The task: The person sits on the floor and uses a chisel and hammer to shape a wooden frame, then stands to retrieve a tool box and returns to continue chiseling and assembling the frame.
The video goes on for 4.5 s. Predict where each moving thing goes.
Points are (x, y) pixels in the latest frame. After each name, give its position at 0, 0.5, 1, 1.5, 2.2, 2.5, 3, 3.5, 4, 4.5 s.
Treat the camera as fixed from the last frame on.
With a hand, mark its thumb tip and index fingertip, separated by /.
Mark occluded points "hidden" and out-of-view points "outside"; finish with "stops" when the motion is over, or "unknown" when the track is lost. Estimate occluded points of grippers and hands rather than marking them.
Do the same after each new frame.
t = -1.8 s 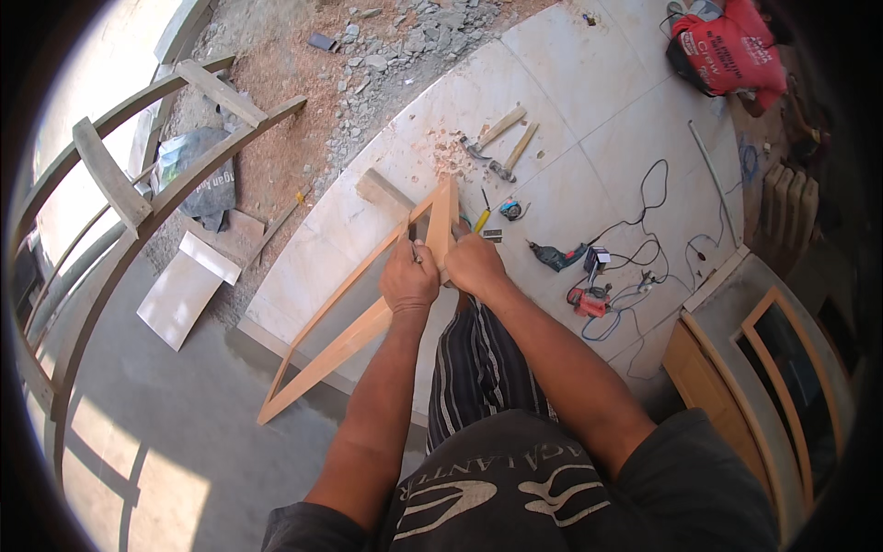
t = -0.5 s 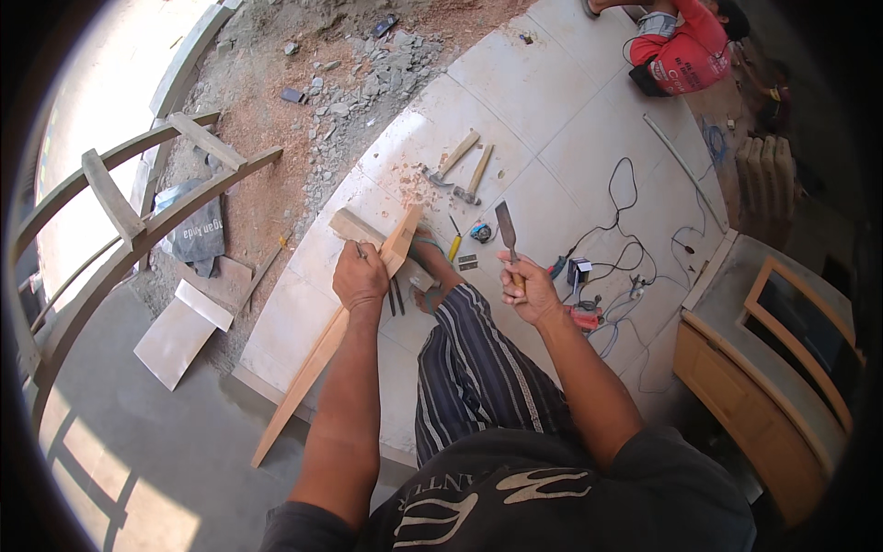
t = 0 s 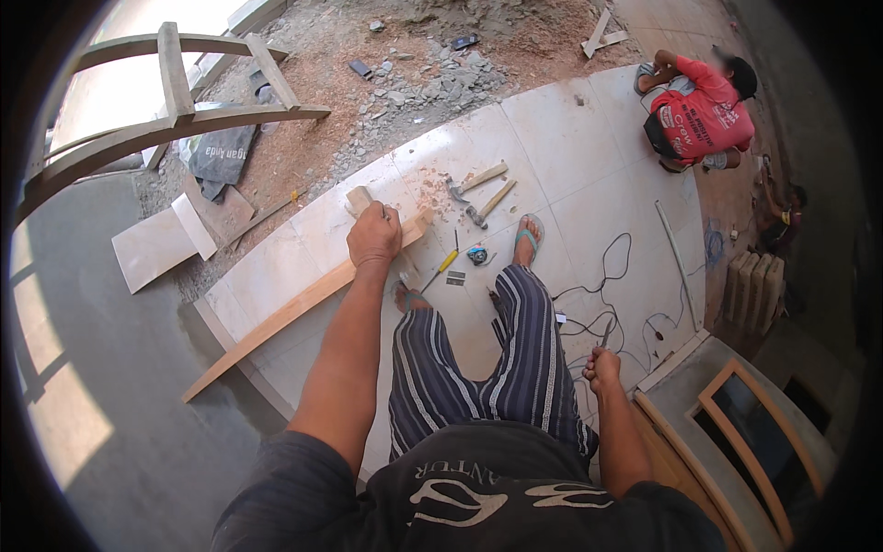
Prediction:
wooden frame: (338, 277) (341, 266) (410, 222) (428, 210) (395, 236) (408, 234) stops
wide chisel with wooden handle: (604, 342) (596, 220) (613, 180) (475, 203) (445, 225) (443, 228) (438, 231) stops
metal butt hinge: (385, 213) (363, 232) (359, 232) (339, 235) (327, 237) stops
left hand: (388, 209)/(381, 219) (366, 218)/(360, 230) (360, 221)/(358, 234) (350, 216)/(348, 236) (321, 229)/(316, 236) (337, 224)/(326, 237) (339, 223)/(329, 232) unknown
right hand: (595, 347)/(595, 351) (602, 230)/(605, 237) (623, 192)/(625, 193) (491, 205)/(488, 205) (444, 227)/(446, 234) (435, 245)/(436, 239) (427, 258)/(428, 255) stops

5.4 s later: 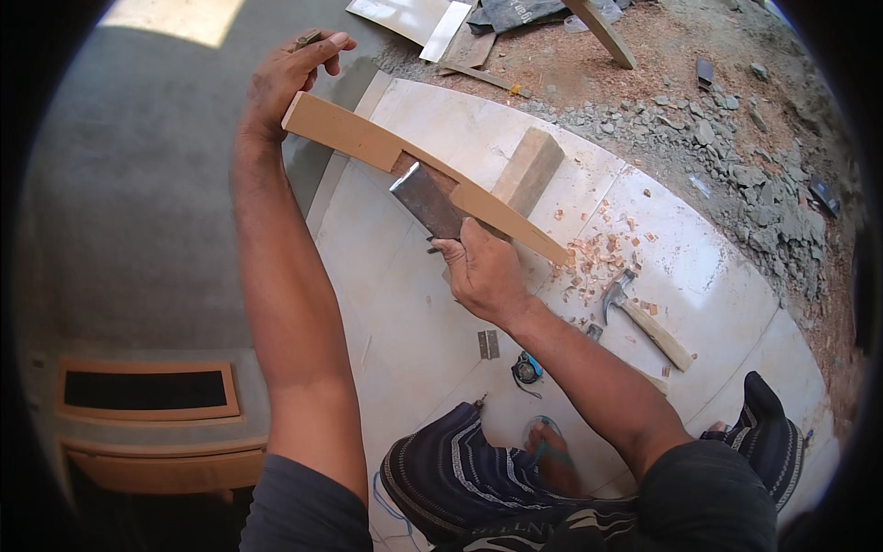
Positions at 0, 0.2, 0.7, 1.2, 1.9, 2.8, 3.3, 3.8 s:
wooden frame: (386, 150) (386, 155) (387, 155) (384, 153) (459, 234) stops
wide chisel with wooden handle: (437, 214) (439, 216) (436, 218) (505, 219) (646, 226) (652, 255) stops
metal butt hinge: (308, 40) (311, 43) (311, 44) (307, 44) (398, 277) (488, 266) (462, 264) (473, 263)
left hand: (342, 41)/(352, 52) (343, 42)/(352, 53) (344, 40)/(351, 50) (341, 39)/(351, 50) (397, 266)/(403, 238) (485, 268)/(465, 231) (484, 272)/(448, 238) (468, 282)/(460, 237)
right hand: (439, 247)/(464, 251) (438, 248)/(465, 250) (433, 246)/(456, 249) (463, 230)/(479, 250) (654, 244)/(656, 237) (515, 250)/(489, 270) (503, 270)/(475, 263) (506, 233)/(498, 243)

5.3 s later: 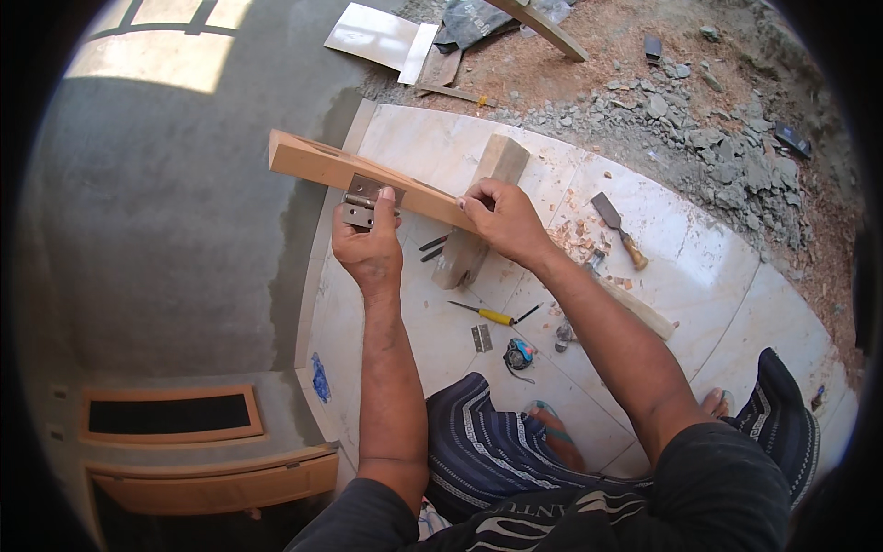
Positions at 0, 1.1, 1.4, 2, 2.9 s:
wooden frame: (400, 190) (348, 172) (349, 172) (342, 171) (378, 187)
metal butt hinge: (366, 201) (370, 204) (370, 206) (370, 202) (376, 226)
left hand: (388, 190)/(378, 198) (362, 185)/(370, 190) (362, 184)/(371, 193) (366, 180)/(378, 188) (349, 213)/(368, 219)
right hand: (462, 202)/(468, 206) (408, 197)/(411, 191) (399, 198)/(412, 192) (400, 190)/(415, 191) (443, 161)/(455, 182)

